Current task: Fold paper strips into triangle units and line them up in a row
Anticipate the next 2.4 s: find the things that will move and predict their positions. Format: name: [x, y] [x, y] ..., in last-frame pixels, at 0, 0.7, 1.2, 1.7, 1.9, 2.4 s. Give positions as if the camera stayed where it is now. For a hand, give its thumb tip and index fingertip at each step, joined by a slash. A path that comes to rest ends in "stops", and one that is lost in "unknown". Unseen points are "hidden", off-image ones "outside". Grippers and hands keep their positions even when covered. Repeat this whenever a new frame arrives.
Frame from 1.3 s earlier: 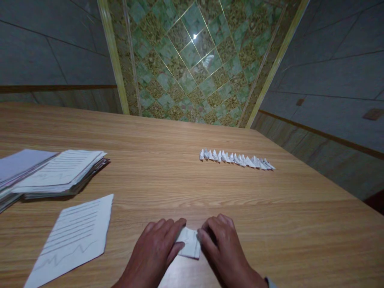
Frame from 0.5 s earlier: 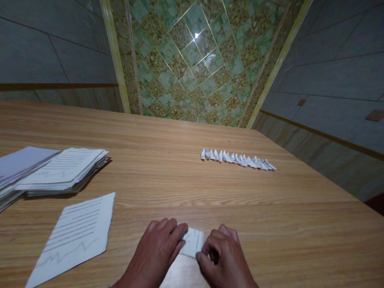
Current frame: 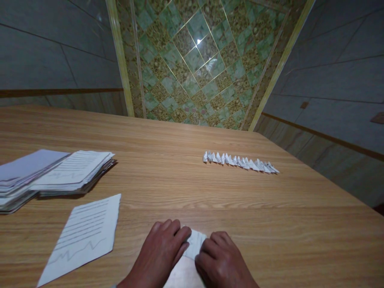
small folded white printed paper: [194, 244] [195, 244] [192, 251] [185, 257] stops
left hand: [180, 241]/[186, 240] [182, 241]/[190, 231] [184, 255]/[186, 265] [180, 276]/[175, 279] [180, 277]/[174, 280] [179, 264]/[172, 267]
right hand: [195, 253]/[199, 265] [200, 256]/[197, 267] [189, 282]/[195, 260] [186, 286]/[194, 272] [185, 287]/[194, 276] [191, 267]/[193, 268]

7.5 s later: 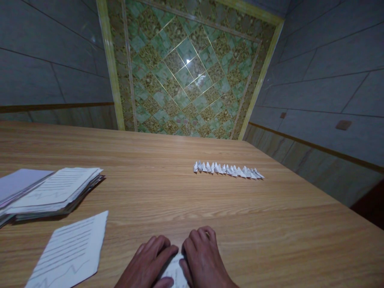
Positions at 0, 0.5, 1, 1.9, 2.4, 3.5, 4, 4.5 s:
right hand: [178, 260]/[183, 253] [183, 259]/[180, 256] [180, 252]/[182, 256] [179, 257]/[182, 263] [182, 257]/[187, 270] [190, 272]/[184, 268] [197, 274]/[190, 266] [187, 271]/[185, 260]

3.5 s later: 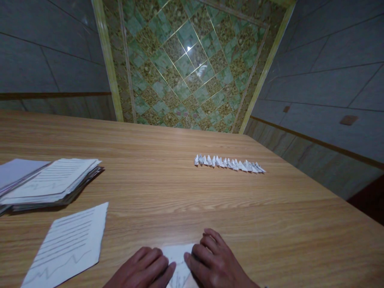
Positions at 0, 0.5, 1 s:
right hand: [192, 262]/[185, 258] [198, 264]/[192, 256] [189, 260]/[186, 250]

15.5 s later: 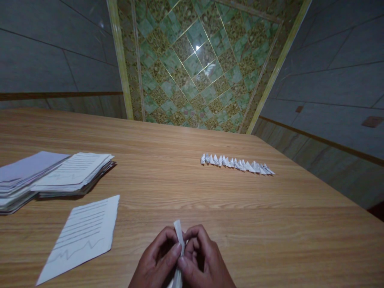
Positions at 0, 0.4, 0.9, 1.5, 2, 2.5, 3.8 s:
right hand: [175, 259]/[181, 247] [176, 258]/[179, 247] [177, 258]/[180, 250] [189, 252]/[180, 240] [192, 245]/[183, 236] [189, 246]/[186, 241] [188, 255]/[187, 254]

